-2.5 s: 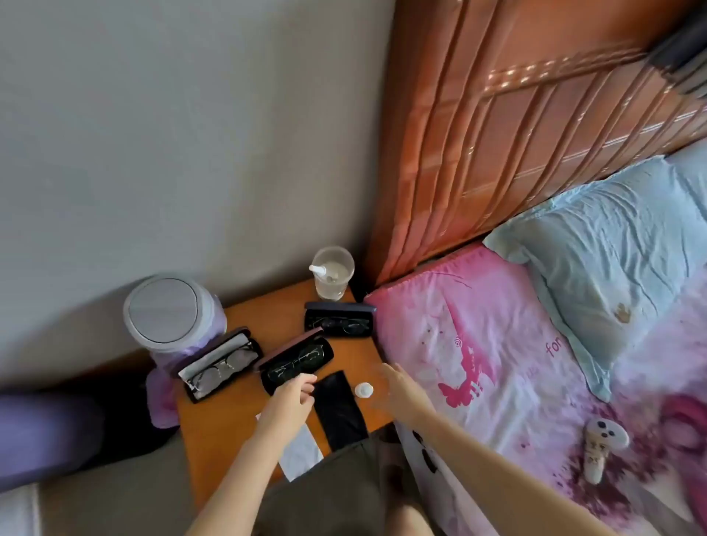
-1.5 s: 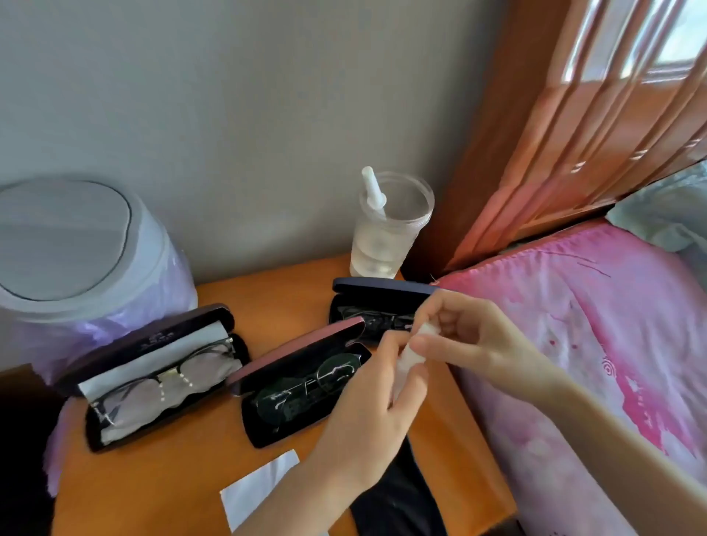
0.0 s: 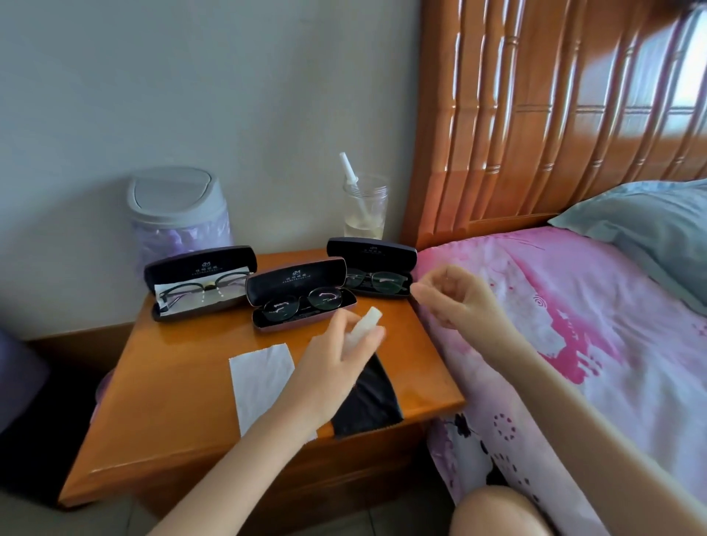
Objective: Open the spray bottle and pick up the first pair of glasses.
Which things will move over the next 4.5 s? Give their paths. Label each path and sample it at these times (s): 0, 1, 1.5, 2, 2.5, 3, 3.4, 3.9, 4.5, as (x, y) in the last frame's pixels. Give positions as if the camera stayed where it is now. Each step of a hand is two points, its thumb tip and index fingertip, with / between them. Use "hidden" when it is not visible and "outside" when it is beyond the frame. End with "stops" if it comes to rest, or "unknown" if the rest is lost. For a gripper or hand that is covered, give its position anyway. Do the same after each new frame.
small white spray bottle: (359, 335) (334, 352) (369, 328) (377, 337) (391, 289) (359, 302) (362, 299) (349, 301) (339, 288)
round black-framed glasses: (303, 304) (303, 304) (303, 304) (308, 300) (292, 285) (279, 301) (281, 297) (270, 293) (251, 284)
left hand: (387, 327)/(374, 328) (361, 351)/(331, 308) (285, 295)/(287, 280) (303, 291)/(302, 282) (281, 281)/(286, 274) (269, 297)/(275, 287) (272, 321)/(243, 247) (244, 325)/(230, 276) (226, 316)/(209, 258)
right hand: (411, 287)/(420, 293) (335, 331)/(336, 326) (365, 299)/(360, 297) (371, 307)/(363, 312) (372, 267)/(361, 269) (328, 282)/(321, 292) (339, 277)/(328, 290) (330, 270)/(307, 280) (321, 257)/(311, 270)

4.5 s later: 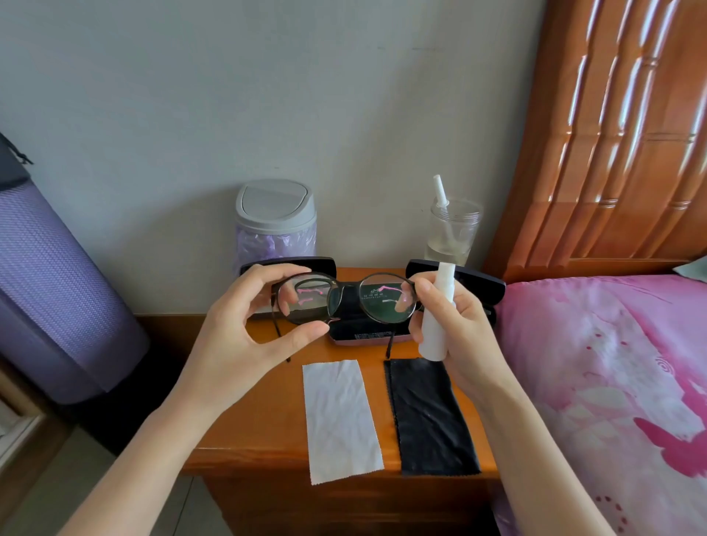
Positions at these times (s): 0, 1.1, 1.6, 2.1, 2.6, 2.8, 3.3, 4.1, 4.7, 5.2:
small white spray bottle: (437, 316) (402, 329) (390, 335) (366, 337) (378, 340) (383, 340) (376, 343) (276, 364) (301, 362) (470, 324)
round black-framed glasses: (346, 298) (313, 308) (308, 310) (316, 323) (317, 324) (315, 324) stops
left hand: (322, 327)/(312, 268) (300, 347)/(288, 288) (299, 347)/(286, 290) (309, 359)/(296, 302) (310, 361)/(296, 302) (309, 362)/(295, 301) (310, 365)/(298, 306) (317, 364)/(301, 308) (317, 364)/(302, 306) (308, 358)/(294, 304)
right hand: (418, 281)/(403, 291) (417, 301)/(384, 295) (398, 323)/(402, 281) (376, 343)/(375, 301) (384, 341)/(384, 300) (389, 343)/(383, 302) (383, 346)/(380, 306) (319, 368)/(305, 317) (336, 365)/(324, 315) (474, 314)/(490, 269)

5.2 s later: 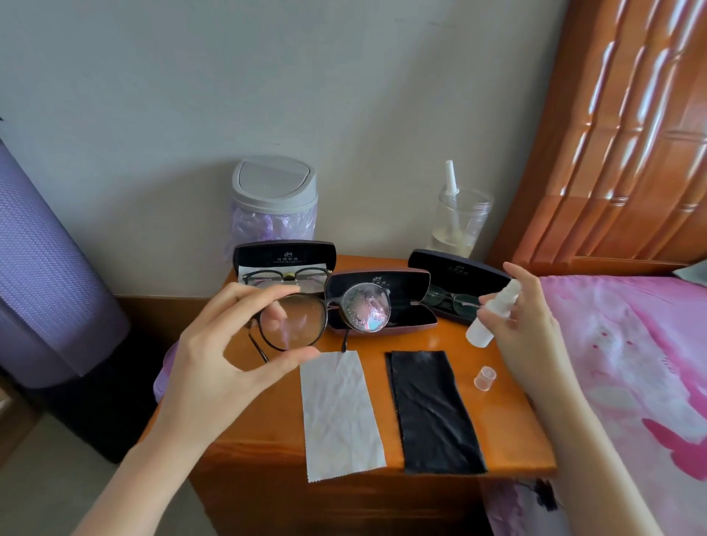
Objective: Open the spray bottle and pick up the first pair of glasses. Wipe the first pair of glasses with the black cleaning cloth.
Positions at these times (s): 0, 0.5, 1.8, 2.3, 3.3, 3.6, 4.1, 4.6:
small white spray bottle: (493, 315) (485, 328) stops
round black-framed glasses: (330, 312) (323, 308) (322, 308) (334, 317) (351, 333) (335, 338) (339, 339) (341, 353)
black cleaning cloth: (434, 411) (434, 411) (422, 372) (384, 333) (384, 324) (361, 325) (326, 329) (334, 327)
left hand: (315, 346)/(300, 286) (307, 348)/(290, 286) (303, 350)/(284, 286) (326, 362)/(300, 306) (364, 385)/(340, 306) (325, 309)/(357, 315) (309, 309)/(346, 305) (345, 337)/(340, 307)
right hand: (484, 307)/(503, 260) (471, 318)/(505, 276) (430, 317)/(434, 337) (422, 298)/(391, 293) (391, 303)/(377, 316) (373, 301)/(352, 310) (370, 301)/(358, 293) (347, 307)/(347, 287)

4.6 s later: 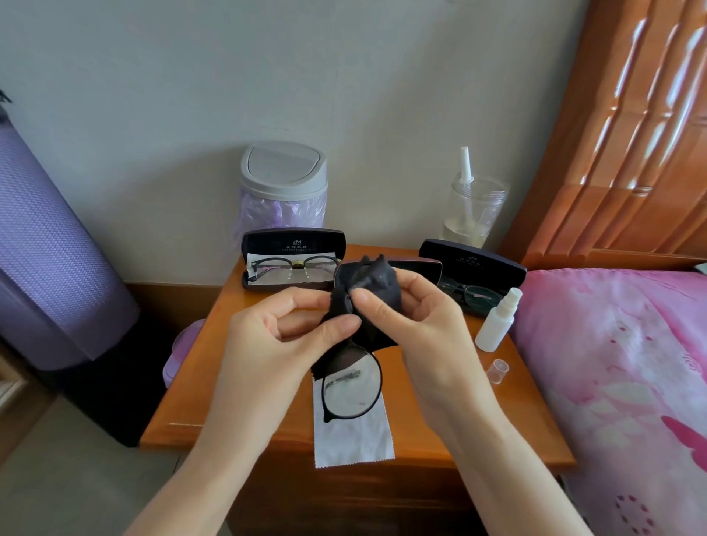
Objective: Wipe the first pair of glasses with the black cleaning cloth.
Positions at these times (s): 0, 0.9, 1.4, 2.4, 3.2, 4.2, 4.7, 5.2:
round black-framed glasses: (353, 340) (355, 338) (356, 342) (368, 344) (366, 323) (337, 304) (343, 304) (345, 305)
black cleaning cloth: (362, 304) (376, 306) (366, 309) (374, 308) (359, 319) (394, 301) (353, 342) (346, 354)
left hand: (358, 324)/(353, 294) (366, 328)/(360, 290) (364, 331)/(363, 306) (371, 338)/(376, 305) (335, 305)/(339, 283) (327, 299)/(343, 295) (329, 311)/(351, 301) (332, 316)/(357, 304)
right hand: (360, 294)/(359, 274) (389, 275)/(362, 291) (368, 292)/(354, 287) (383, 263)/(362, 282) (392, 290)/(363, 292) (423, 285)/(388, 285) (356, 334)/(336, 321) (343, 336)/(342, 337)

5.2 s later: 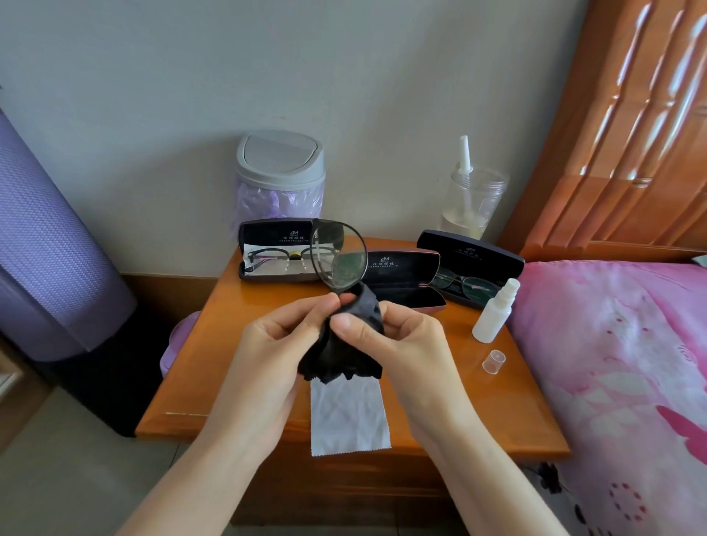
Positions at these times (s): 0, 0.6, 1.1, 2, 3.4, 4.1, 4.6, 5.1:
round black-framed glasses: (341, 294) (339, 293) (328, 289) (339, 296) (316, 282) (307, 282) (329, 296) (312, 284)
black cleaning cloth: (342, 343) (336, 345) (332, 344) (339, 346) (326, 353) (328, 354) (332, 346) (337, 351)
left hand: (329, 305)/(353, 293) (322, 300)/(347, 291) (313, 294)/(343, 287) (329, 304)/(355, 292) (305, 289)/(332, 278) (295, 285)/(326, 280) (314, 302)/(338, 289) (293, 287)/(321, 281)
right hand: (340, 325)/(338, 326) (322, 349)/(323, 327) (320, 348)/(315, 326) (360, 305)/(331, 316) (320, 345)/(309, 330) (329, 353)/(317, 343) (352, 311)/(326, 324) (342, 345)/(330, 339)

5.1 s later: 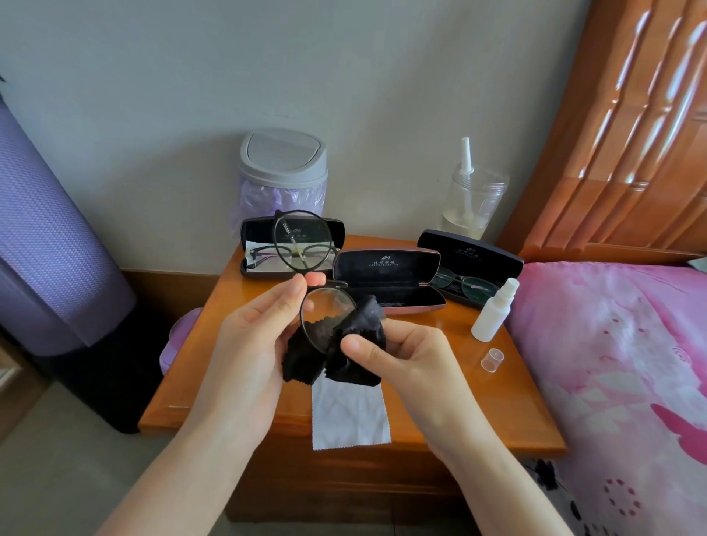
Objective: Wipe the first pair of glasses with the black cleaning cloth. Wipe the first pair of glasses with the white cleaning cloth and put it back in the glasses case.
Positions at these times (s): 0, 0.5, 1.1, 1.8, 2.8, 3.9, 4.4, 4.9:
round black-framed glasses: (316, 280) (300, 274) (285, 268) (295, 275) (303, 279) (335, 291) (342, 289) (335, 297)
black cleaning cloth: (340, 345) (427, 346) (441, 356) stops
white cleaning cloth: (350, 406) (350, 406) (350, 406) (346, 333) (322, 311) (334, 332) (341, 327) (348, 327)
left hand: (298, 282)/(325, 276) (283, 273)/(307, 268) (268, 266)/(293, 265) (279, 274)/(306, 276) (292, 281)/(320, 274) (325, 306)/(353, 292) (326, 306)/(356, 288) (325, 300)/(349, 286)
right hand: (345, 340)/(333, 333) (421, 326)/(413, 325) (350, 326)/(343, 304) (368, 293)/(366, 299) (322, 315)/(328, 310) (332, 313)/(316, 321) (341, 313)/(322, 318) (362, 289)/(345, 338)

